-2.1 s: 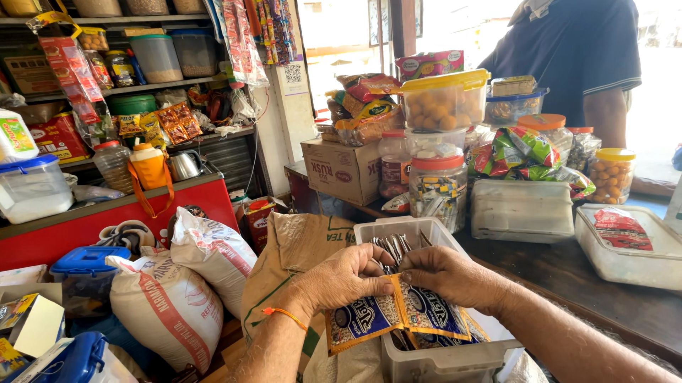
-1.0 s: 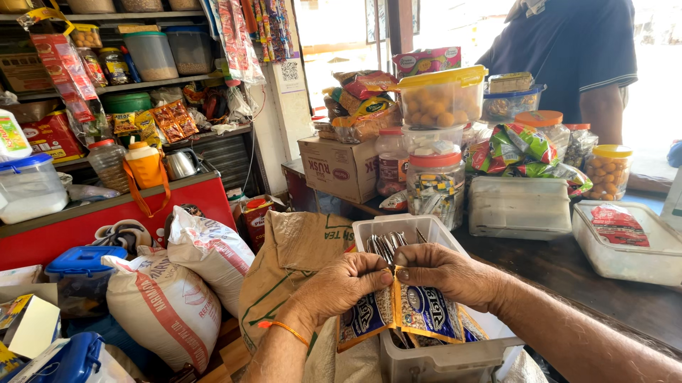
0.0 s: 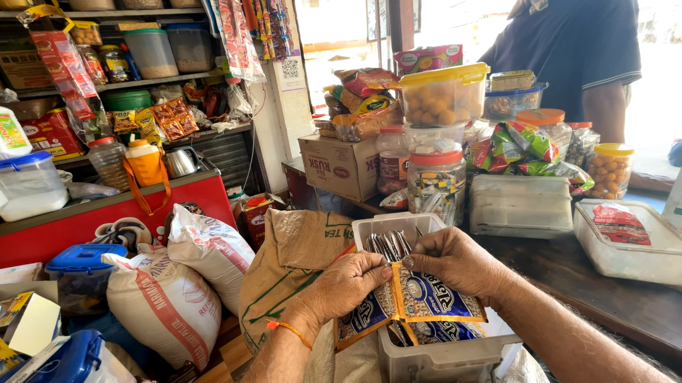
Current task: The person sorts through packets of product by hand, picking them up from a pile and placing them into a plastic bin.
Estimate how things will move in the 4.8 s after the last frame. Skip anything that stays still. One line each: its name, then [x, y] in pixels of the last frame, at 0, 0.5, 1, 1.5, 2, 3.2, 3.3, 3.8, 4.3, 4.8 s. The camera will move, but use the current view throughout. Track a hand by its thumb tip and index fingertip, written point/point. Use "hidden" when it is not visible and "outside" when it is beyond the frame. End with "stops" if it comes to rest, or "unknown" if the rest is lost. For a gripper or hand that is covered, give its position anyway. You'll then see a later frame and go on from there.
bunch of blue and gold sachets: [400, 301] [397, 297] [367, 309] [377, 309] [401, 248] [375, 327] [375, 330] [383, 326] [388, 322] [387, 321]
left hand: [392, 270]/[396, 282] [383, 263]/[391, 276] [386, 261]/[391, 276] [396, 257]/[400, 272] [359, 266]/[386, 260] [395, 291]/[386, 272] [400, 291]/[388, 269] [389, 293]/[391, 264] [398, 291]/[398, 262] [401, 290]/[397, 261]
right hand: [406, 264]/[411, 276] [414, 246]/[419, 263] [416, 245]/[417, 255] [396, 271]/[407, 289] [433, 229]/[422, 240] [403, 280]/[395, 281] [397, 290]/[388, 283] [410, 308]/[403, 284] [412, 299]/[405, 282] [408, 288]/[409, 286]

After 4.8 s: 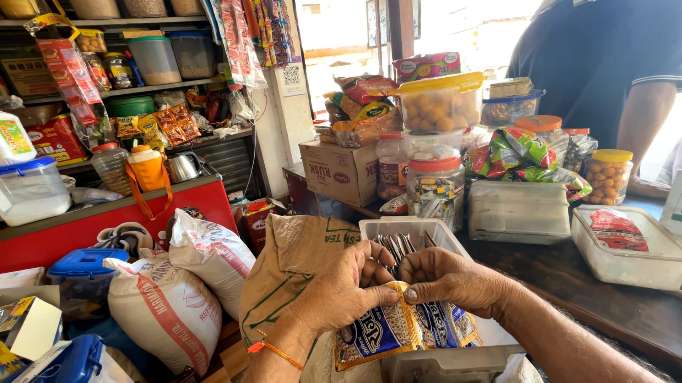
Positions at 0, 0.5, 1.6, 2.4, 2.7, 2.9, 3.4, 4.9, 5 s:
bunch of blue and gold sachets: [384, 328] [385, 329] [366, 301] [431, 291] [444, 283] [413, 269] [392, 317] [404, 322] [398, 316]
left hand: [398, 296]/[393, 268] [402, 288]/[396, 270] [365, 254]/[356, 245] [400, 294]/[392, 251] [419, 305]/[423, 281] [380, 254]/[392, 263] [364, 296]/[357, 302] [394, 289]/[384, 293] [390, 281]/[380, 283]
right hand: [404, 294]/[406, 292] [405, 290]/[408, 296] [423, 232]/[396, 258] [440, 250]/[430, 234] [458, 237]/[448, 220] [454, 240]/[440, 226] [406, 306]/[400, 298] [406, 290]/[417, 299] [402, 283]/[416, 292]

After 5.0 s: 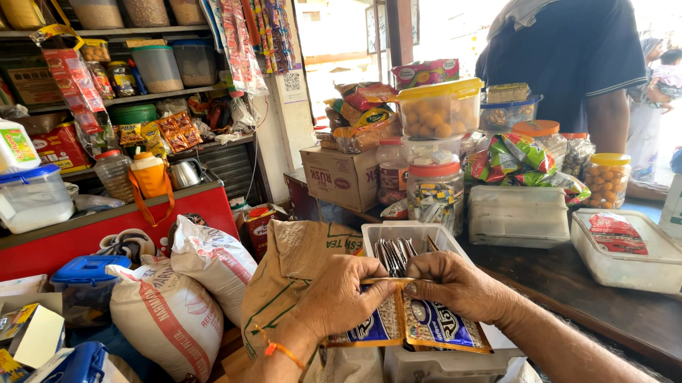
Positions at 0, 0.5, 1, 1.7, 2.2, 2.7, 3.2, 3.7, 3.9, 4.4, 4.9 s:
bunch of blue and gold sachets: [403, 321] [389, 309] [353, 283] [361, 268] [372, 269] [377, 284] [381, 287] [372, 281] [369, 283] [343, 252] [381, 239]
left hand: [394, 286]/[385, 288] [382, 279]/[378, 281] [360, 243]/[362, 249] [369, 224]/[364, 224] [361, 264]/[363, 257] [377, 267]/[377, 259] [383, 261]/[381, 263] [378, 246]/[377, 252] [374, 252]/[363, 258] [321, 224]/[318, 235] [348, 202]/[348, 216]
right hand: [406, 289]/[420, 298] [393, 285]/[400, 294] [378, 241]/[380, 252] [374, 220]/[371, 234] [398, 239]/[394, 239] [380, 258]/[378, 257] [383, 261]/[385, 267] [382, 250]/[382, 258] [382, 255]/[394, 263] [411, 208]/[404, 217] [395, 202]/[392, 215]

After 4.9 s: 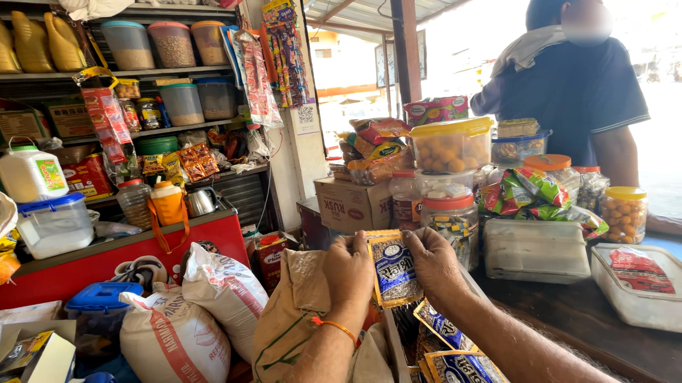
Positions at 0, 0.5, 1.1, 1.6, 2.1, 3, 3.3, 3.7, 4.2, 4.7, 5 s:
bunch of blue and gold sachets: [392, 268] [401, 267] [388, 251] [388, 252] [410, 263] [392, 256] [392, 257] [391, 258] [414, 265] [401, 262] [404, 261]
blue and gold sachet: hidden [443, 324] [443, 322] [425, 255] hidden hidden hidden hidden hidden hidden hidden
blue and gold sachet: [465, 369] [465, 369] [465, 369] [465, 369] [465, 369] [467, 374] [444, 362] [428, 264] hidden hidden hidden
left hand: [359, 231]/[359, 245] [406, 266]/[394, 259] [380, 256]/[375, 249] [377, 253]/[386, 251] [402, 251]/[399, 248] [378, 252]/[379, 253] [378, 253]/[381, 251] [379, 250]/[392, 248] [404, 251]/[405, 247] [388, 250]/[389, 245] [389, 249]/[391, 244]
right hand: [406, 232]/[403, 244] [412, 240]/[412, 247] [438, 318]/[436, 288] [439, 239]/[442, 241] [418, 246]/[423, 248] [440, 370]/[432, 358] [428, 349]/[424, 343] [436, 241]/[437, 246] [429, 247]/[432, 251] [449, 338]/[425, 331] [466, 372]/[429, 341]

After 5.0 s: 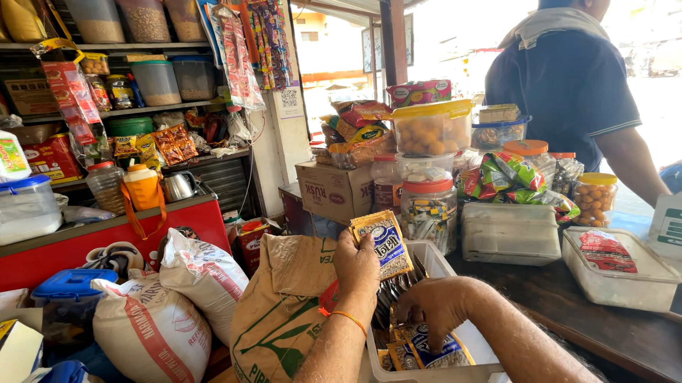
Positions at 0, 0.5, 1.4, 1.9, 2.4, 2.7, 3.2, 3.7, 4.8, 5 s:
bunch of blue and gold sachets: [383, 245] [380, 246] [382, 253] [368, 240] [374, 240] [371, 235] [394, 247] [376, 240] [393, 248] [395, 250]
blue and gold sachet: [437, 349] [423, 335] [389, 254] hidden hidden hidden hidden hidden hidden hidden
blue and gold sachet: hidden hidden [420, 349] [420, 349] [417, 335] [404, 252] [399, 251] hidden hidden hidden
blue and gold sachet: hidden hidden hidden hidden hidden [428, 348] [428, 348] [428, 348] [402, 252] [400, 254]
left hand: [368, 233]/[370, 228] [367, 235]/[370, 231] [379, 250]/[371, 232] [360, 243]/[353, 232] [367, 242]/[360, 230] [370, 240]/[369, 228] [382, 238]/[379, 227] [362, 236]/[358, 227] [376, 238]/[372, 226] [379, 234]/[378, 225]
right hand: [440, 352]/[406, 323] [419, 320]/[397, 306] [385, 241]/[388, 228] [391, 310]/[392, 303] [405, 322]/[397, 319] [413, 234]/[413, 239] [415, 233]/[417, 238] [394, 301]/[402, 297] [420, 228]/[421, 235] [417, 232]/[419, 236]

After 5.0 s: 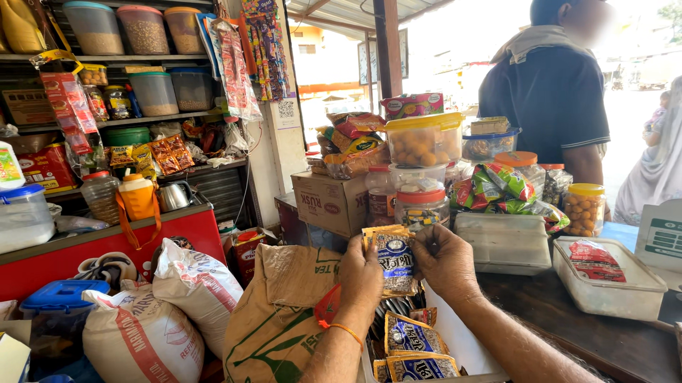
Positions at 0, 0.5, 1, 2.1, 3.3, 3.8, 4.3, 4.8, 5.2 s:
bunch of blue and gold sachets: [391, 260] [382, 250] [386, 244] [364, 240] [410, 262] [375, 241] [378, 242] [375, 237] [395, 245]
blue and gold sachet: [412, 336] [412, 336] [412, 336] [417, 339] [418, 270] hidden hidden hidden hidden
blue and gold sachet: [422, 369] [422, 369] [422, 369] [422, 369] [422, 369] [422, 369] [428, 366] [412, 289] [424, 267]
left hand: [375, 244]/[374, 236] [367, 240]/[363, 229] [392, 244]/[379, 234] [358, 242]/[357, 240] [411, 257]/[405, 253] [371, 242]/[366, 237] [373, 244]/[369, 238] [373, 243]/[370, 240] [400, 258]/[394, 251]
right hand: [412, 242]/[415, 246] [387, 259]/[406, 226] [393, 256]/[390, 258] [407, 321]/[395, 319] [423, 237]/[431, 235] [390, 309]/[403, 305] [409, 367]/[408, 355] [403, 256]/[401, 259] [434, 234]/[436, 242]

